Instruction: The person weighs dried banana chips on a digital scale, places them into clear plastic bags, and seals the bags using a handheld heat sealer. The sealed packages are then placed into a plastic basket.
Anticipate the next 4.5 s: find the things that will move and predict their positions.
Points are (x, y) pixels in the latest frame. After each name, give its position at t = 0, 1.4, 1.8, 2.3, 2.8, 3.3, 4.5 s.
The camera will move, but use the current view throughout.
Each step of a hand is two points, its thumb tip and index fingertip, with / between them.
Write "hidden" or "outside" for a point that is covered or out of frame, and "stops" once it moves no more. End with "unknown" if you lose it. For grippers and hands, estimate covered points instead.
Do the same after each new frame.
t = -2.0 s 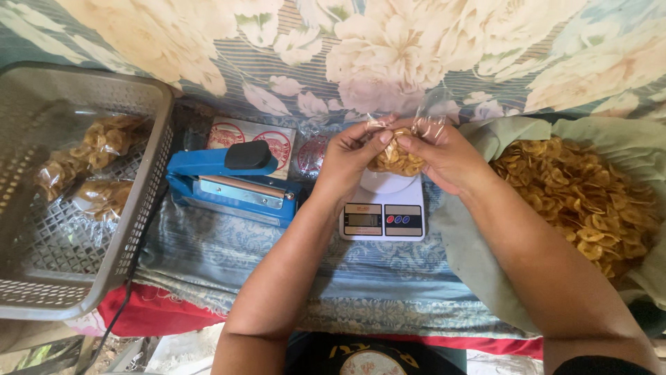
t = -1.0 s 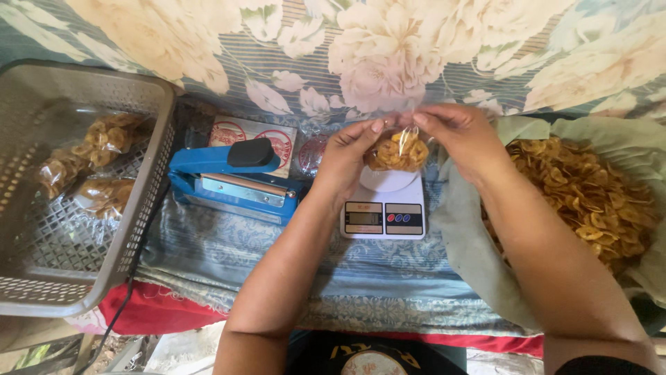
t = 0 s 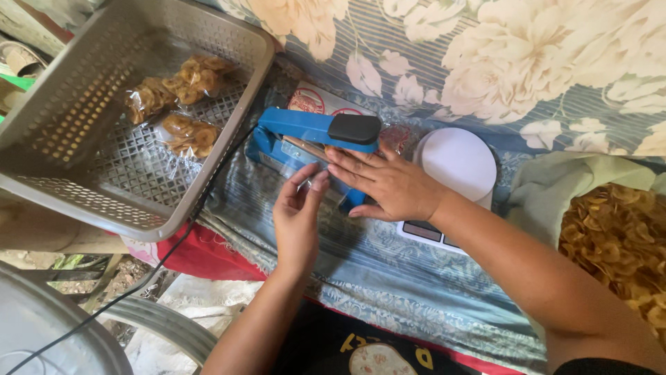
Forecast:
clear bag of banana chips: (317, 172) (328, 130) (329, 130) (330, 131) (333, 132) (334, 130) (515, 175)
left hand: (318, 186)/(314, 168) (328, 180)/(299, 155) (325, 180)/(289, 155) (291, 171)/(305, 175) (294, 164)/(310, 177) (303, 168)/(313, 177) (502, 124)/(492, 110)
right hand: (352, 213)/(332, 167) (355, 176)/(340, 149) (357, 180)/(340, 153) (362, 179)/(340, 154) (362, 181)/(341, 155) (362, 183)/(342, 154) (504, 176)/(492, 157)

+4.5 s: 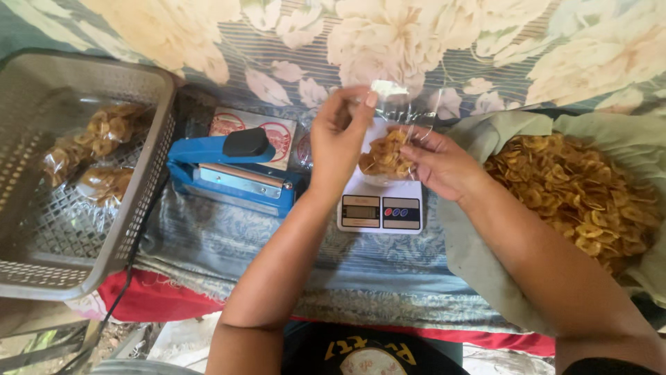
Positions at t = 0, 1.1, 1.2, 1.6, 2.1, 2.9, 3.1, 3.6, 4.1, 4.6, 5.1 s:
clear bag of banana chips: (388, 151) (394, 147) (395, 147) (257, 123) (54, 205) stops
left hand: (378, 105)/(370, 93) (388, 141)/(393, 125) (389, 139)/(392, 124) (197, 102)/(207, 103) (85, 100)/(8, 64) (300, 128)/(292, 108) (304, 133)/(291, 108) (310, 127)/(303, 112) (303, 135)/(297, 118) (290, 125)/(288, 111) (359, 113)/(373, 103)
right hand: (406, 150)/(392, 135) (406, 143)/(401, 128) (406, 143)/(399, 129) (395, 152)/(384, 139) (335, 152)/(314, 150) (311, 146)/(306, 143) (317, 147)/(313, 145) (306, 148)/(296, 140) (295, 143)/(285, 136) (312, 131)/(306, 124) (444, 60)/(442, 51)

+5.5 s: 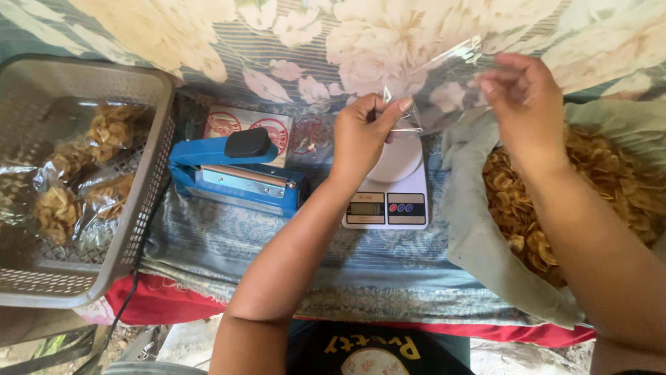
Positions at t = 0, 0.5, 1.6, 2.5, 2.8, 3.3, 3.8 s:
empty clear plastic bag: (437, 92) (467, 106) (494, 142) (467, 160) (468, 158) (465, 156) (458, 123)
left hand: (406, 103)/(395, 121) (472, 96)/(453, 95) (483, 139)/(503, 120) (454, 146)/(475, 129) (454, 147)/(477, 127) (456, 148)/(482, 120) (438, 125)/(467, 89)
right hand: (484, 85)/(501, 60) (474, 111)/(495, 92) (562, 190)/(562, 186) (503, 153)/(472, 145) (493, 156)/(464, 142) (487, 160)/(468, 152) (545, 123)/(539, 117)

